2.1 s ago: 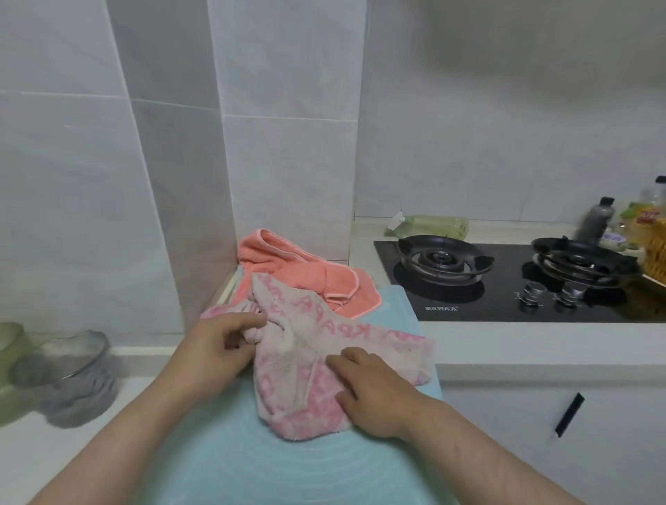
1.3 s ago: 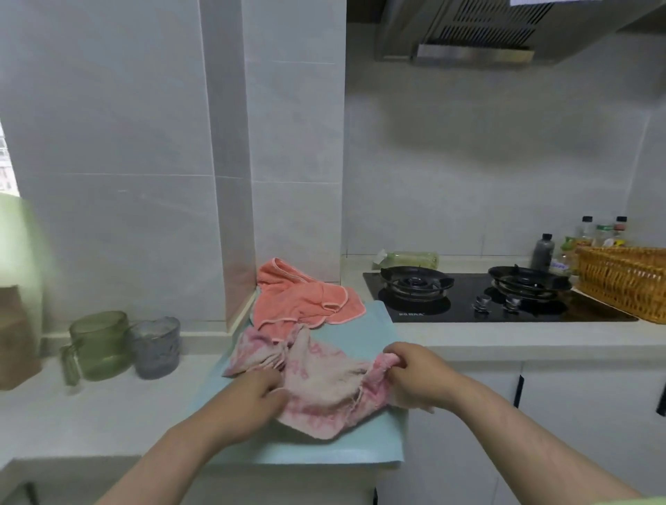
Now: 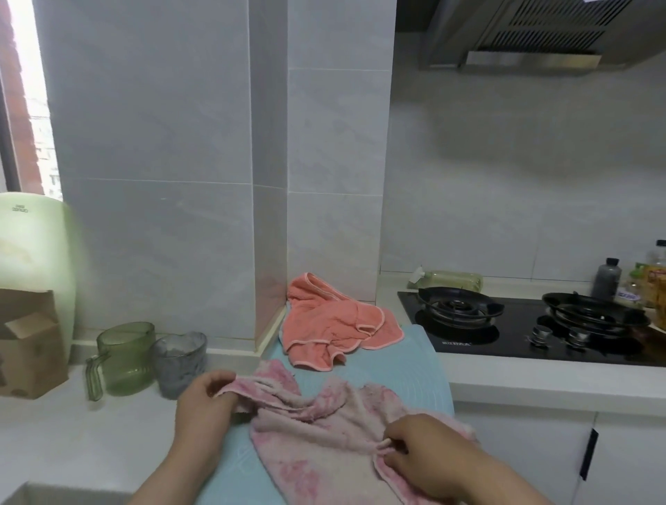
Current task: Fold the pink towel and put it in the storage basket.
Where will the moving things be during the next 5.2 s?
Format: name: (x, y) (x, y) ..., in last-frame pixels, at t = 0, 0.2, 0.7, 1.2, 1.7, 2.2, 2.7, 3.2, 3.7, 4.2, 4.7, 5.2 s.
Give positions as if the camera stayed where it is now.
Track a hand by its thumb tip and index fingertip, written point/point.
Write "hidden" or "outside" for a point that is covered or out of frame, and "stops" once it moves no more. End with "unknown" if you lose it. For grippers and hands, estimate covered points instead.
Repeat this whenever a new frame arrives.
pink and white striped towel: (333, 443) (348, 439) (347, 438) (351, 444) (342, 443) (338, 440) (361, 441) (361, 441) (340, 426) (340, 426) (343, 430) (360, 413)
left hand: (238, 398)/(237, 379) (230, 351)/(238, 353) (316, 371)/(314, 368) (278, 410)/(281, 405) (254, 350)/(282, 362) (272, 337)/(297, 339) (339, 421)/(335, 374) (331, 390)/(336, 397) (324, 371)/(327, 377) (330, 387)/(346, 382) (338, 393)/(350, 389) (314, 410)/(316, 405)
right hand: (381, 450)/(400, 461) (416, 443)/(438, 455) (367, 431)/(362, 424) (364, 431)/(368, 435) (364, 429)/(364, 435) (349, 401)/(348, 412) (379, 390)/(369, 395) (378, 384)/(369, 385) (342, 377)/(337, 382) (342, 380)/(344, 386) (345, 381)/(343, 378) (388, 327)/(384, 328)

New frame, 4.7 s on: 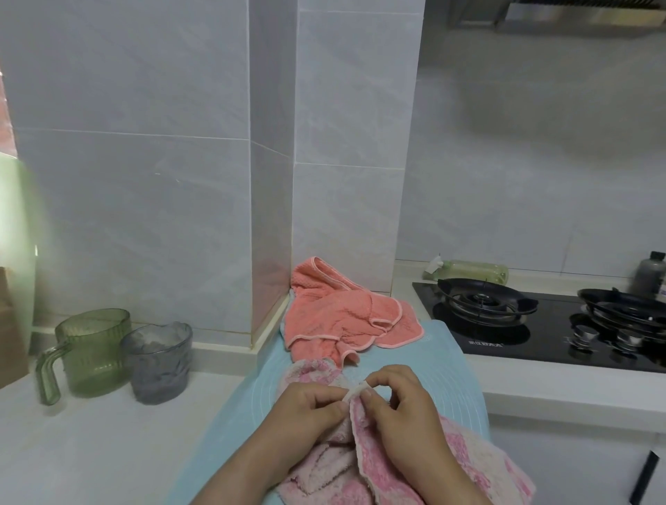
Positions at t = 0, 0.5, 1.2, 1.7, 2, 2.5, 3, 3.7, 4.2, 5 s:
pink and white striped towel: (359, 458) (382, 437) (471, 375) (464, 345) (484, 360) (582, 368) (495, 403) (379, 446) (371, 441) (374, 450)
left hand: (352, 408)/(368, 404) (321, 430)/(324, 421) (261, 353)/(272, 338) (246, 167)/(260, 156) (228, 164)/(223, 124) (119, 62)/(98, 70) (8, 24)/outside (202, 243)/(203, 261) (264, 330)/(264, 340) (321, 368)/(310, 369)
right hand: (361, 392)/(360, 389) (419, 327)/(414, 327) (593, 178)/(586, 187) outside outside outside outside (564, 282)/(550, 297) (477, 350)/(471, 360) (436, 373)/(433, 357)

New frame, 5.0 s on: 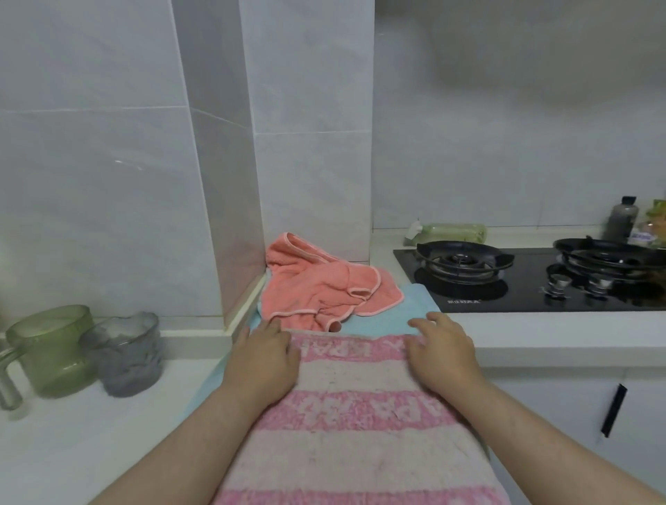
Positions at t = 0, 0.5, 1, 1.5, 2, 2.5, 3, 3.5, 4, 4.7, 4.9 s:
pink and white striped towel: (356, 414) (352, 441) (337, 465) (338, 466) (342, 489) outside outside (323, 493) (325, 477) (324, 441) (323, 435)
left hand: (296, 342)/(288, 344) (277, 439)/(261, 408) outside outside outside outside outside (183, 417)/(187, 437) (206, 407)/(204, 420) (216, 369)/(210, 386) (227, 369)/(217, 388)
right hand: (412, 334)/(409, 319) (449, 437)/(446, 425) outside outside outside outside (572, 502)/outside (442, 390)/(430, 402) (442, 382)/(431, 389) (440, 365)/(419, 364) (422, 362)/(412, 359)

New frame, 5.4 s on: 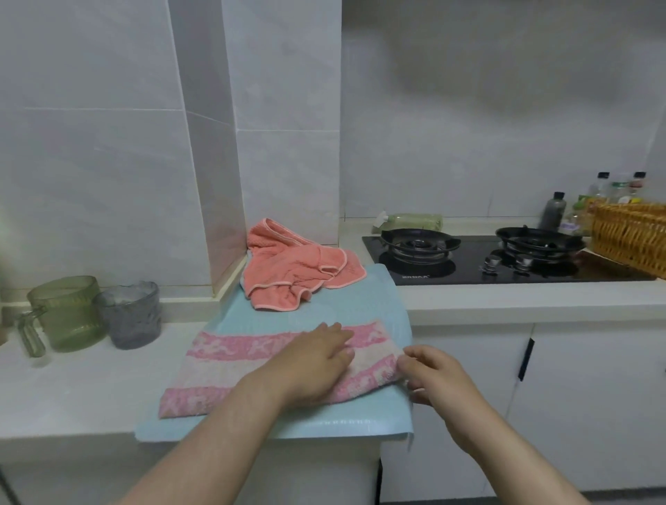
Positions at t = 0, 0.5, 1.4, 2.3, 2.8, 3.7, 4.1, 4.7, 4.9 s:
pink and white striped towel: (276, 370) (281, 370) (283, 373) (296, 370) (301, 370) (355, 362) (313, 371) (284, 379) (280, 372)
left hand: (351, 346)/(352, 323) (357, 357)/(359, 336) (374, 381)/(361, 338) (279, 353)/(268, 328) (284, 355)/(270, 327) (359, 366)/(349, 330) (221, 325)/(238, 329) (213, 318)/(231, 323) (235, 343)/(241, 353)
right hand: (398, 359)/(392, 366) (392, 364)/(391, 361) (396, 375)/(394, 381) (357, 348)/(364, 326) (380, 340)/(384, 342) (432, 314)/(427, 314) (344, 298)/(351, 291) (255, 344)/(254, 352) (298, 338)/(290, 321)

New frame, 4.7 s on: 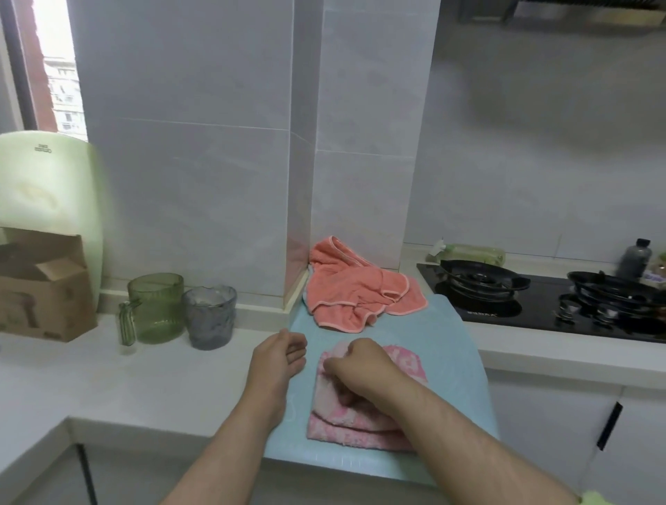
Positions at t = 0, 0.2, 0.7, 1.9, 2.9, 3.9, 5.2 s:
pink and white striped towel: (364, 408) (367, 401) (381, 399) (372, 397) (379, 397) (372, 344) (386, 364)
left hand: (290, 331)/(307, 339) (313, 361)/(317, 372) (345, 376)/(332, 384) (321, 364)/(317, 366) (352, 373)/(343, 343) (362, 346)/(365, 319) (345, 376)/(360, 346)
right hand: (335, 365)/(336, 374) (387, 368)/(378, 347) (422, 424)/(407, 401) (429, 424)/(390, 395) (404, 373)/(424, 392) (396, 348)/(379, 349) (423, 386)/(406, 351)

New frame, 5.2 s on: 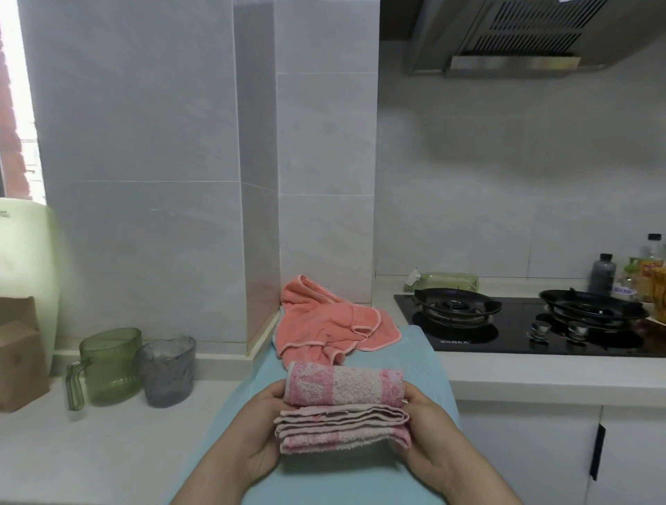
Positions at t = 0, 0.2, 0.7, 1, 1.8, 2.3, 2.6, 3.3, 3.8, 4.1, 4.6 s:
pink and white striped towel: (343, 406) (342, 405) (342, 412) (342, 413) (345, 402) (349, 407) (349, 408) (350, 388) (351, 353) (368, 273) (536, 191)
left hand: (303, 423)/(319, 389) (297, 420)/(315, 385) (314, 414)/(310, 392) (304, 428)/(310, 378) (306, 362)/(312, 386) (297, 364)/(303, 393) (295, 363)/(306, 393) (317, 384)/(320, 380) (321, 342)/(322, 346) (336, 275)/(335, 283) (516, 147)/(484, 209)
right hand: (384, 427)/(366, 390) (385, 428)/(364, 388) (367, 402)/(379, 406) (382, 424)/(371, 379) (383, 369)/(379, 391) (407, 365)/(392, 398) (406, 364)/(391, 398) (379, 389)/(380, 367) (386, 376)/(380, 356) (404, 272)/(398, 269) (595, 204)/(585, 205)

